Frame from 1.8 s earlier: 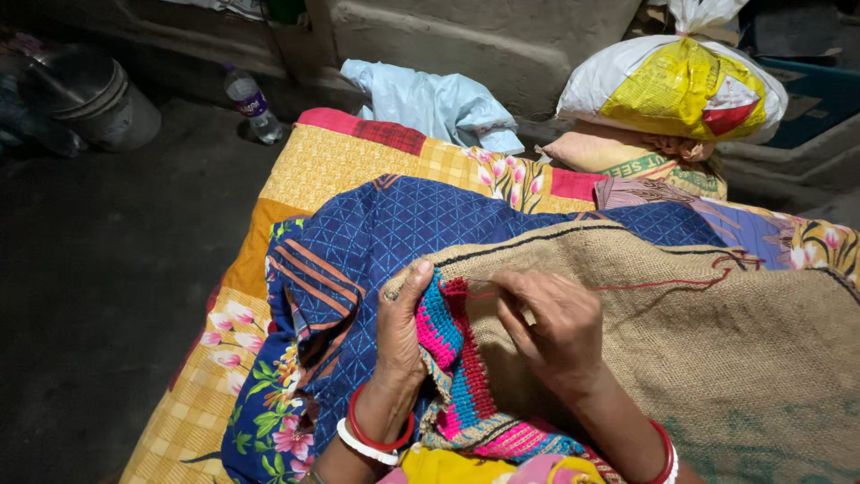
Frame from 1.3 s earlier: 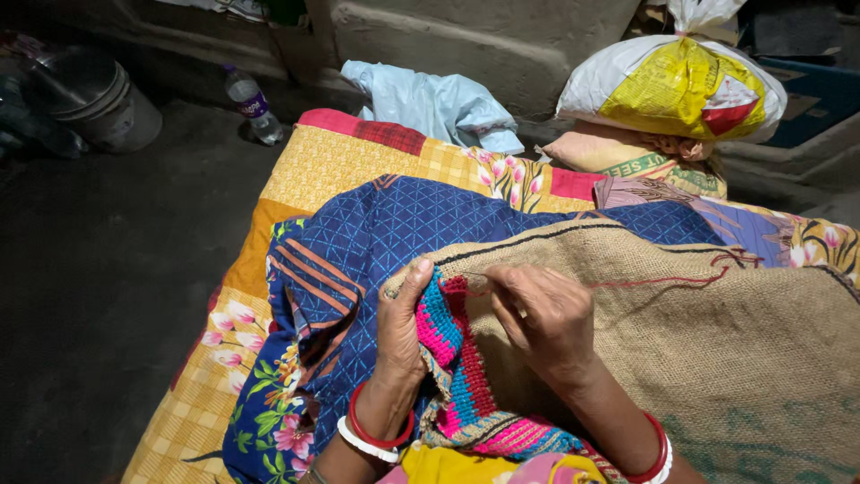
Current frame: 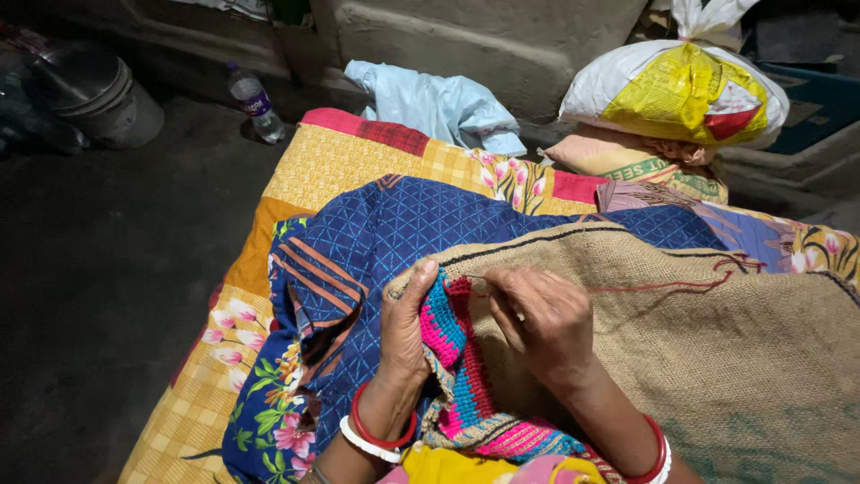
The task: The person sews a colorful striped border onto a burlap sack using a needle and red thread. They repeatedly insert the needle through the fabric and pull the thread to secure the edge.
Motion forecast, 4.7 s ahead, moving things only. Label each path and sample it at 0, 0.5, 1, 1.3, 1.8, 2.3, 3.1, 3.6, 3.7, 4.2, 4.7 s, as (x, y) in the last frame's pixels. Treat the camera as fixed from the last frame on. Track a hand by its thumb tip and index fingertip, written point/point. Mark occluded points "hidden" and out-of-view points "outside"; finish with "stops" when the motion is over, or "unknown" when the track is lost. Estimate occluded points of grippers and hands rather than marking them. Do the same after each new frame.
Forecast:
burlap sack with colorful striped border: (652, 355) (652, 356) (650, 355) (649, 354) (649, 353) (649, 352) (639, 348) (620, 344) stops
sewing needle: (477, 277) (478, 277) (475, 276) (474, 277) (473, 277) (487, 294) (505, 315) (506, 318) (506, 318) (507, 321) (521, 333)
red thread: (640, 286) (640, 288) (637, 288) (636, 287) (634, 287) (631, 285) (599, 264) (599, 264) (599, 264) (599, 264) (600, 244)
left hand: (430, 265)/(448, 261) (431, 264)/(446, 263) (430, 263)/(444, 258) (431, 262)/(446, 259) (433, 263)/(446, 258) (433, 262)/(445, 258) (372, 251)/(370, 243) (491, 363)/(499, 321) (497, 363)/(504, 324) (497, 336)/(497, 323) (514, 346)/(512, 336)
right hand: (488, 294)/(491, 277) (485, 291)/(486, 275) (485, 287)/(488, 275) (482, 291)/(486, 278) (478, 290)/(484, 276) (475, 287)/(479, 271) (522, 321)/(515, 310) (504, 333)/(497, 331) (507, 336)/(501, 333) (569, 310)/(564, 291) (690, 248)/(675, 215)

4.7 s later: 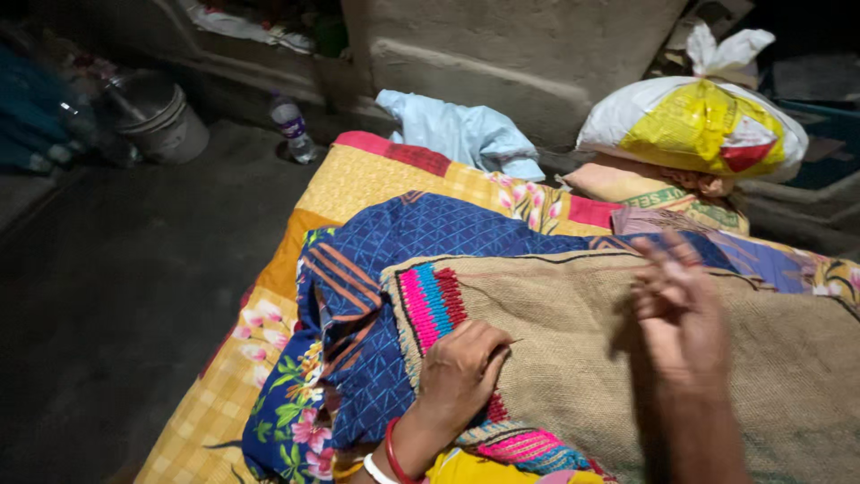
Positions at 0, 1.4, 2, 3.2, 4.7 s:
sewing needle: (515, 342) hidden hidden hidden (592, 265)
red thread: (591, 257) (428, 321) (454, 330) (550, 331) (646, 345)
left hand: (508, 354)/(506, 344) (438, 468)/(434, 454) (415, 461)/(414, 451) (489, 305)/(489, 295) (587, 282)/(589, 267)
right hand: (676, 264)/(663, 234) (405, 374)/(387, 353) (339, 371)/(343, 363) (574, 325)/(571, 324) (614, 270)/(631, 268)

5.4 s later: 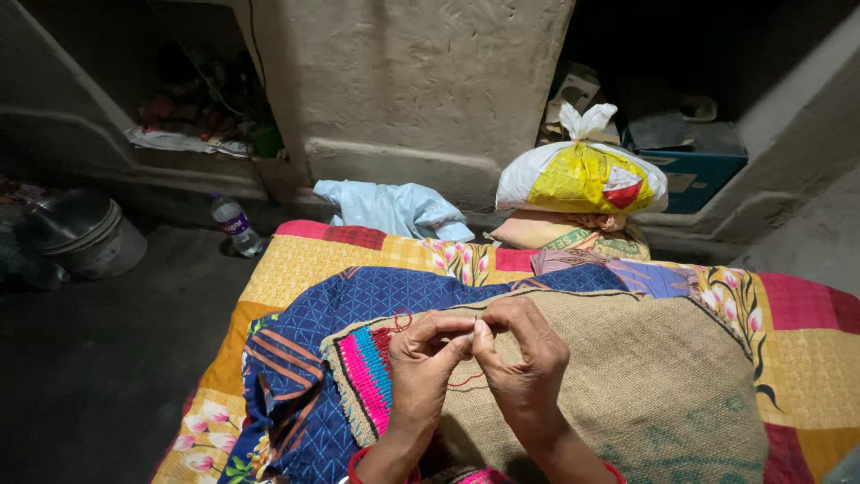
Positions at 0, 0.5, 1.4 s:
left hand: (474, 337)/(475, 324) (467, 335)/(467, 322) (432, 339)/(433, 329)
right hand: (482, 323)/(487, 318) (477, 324)/(482, 318) (457, 325)/(455, 323)

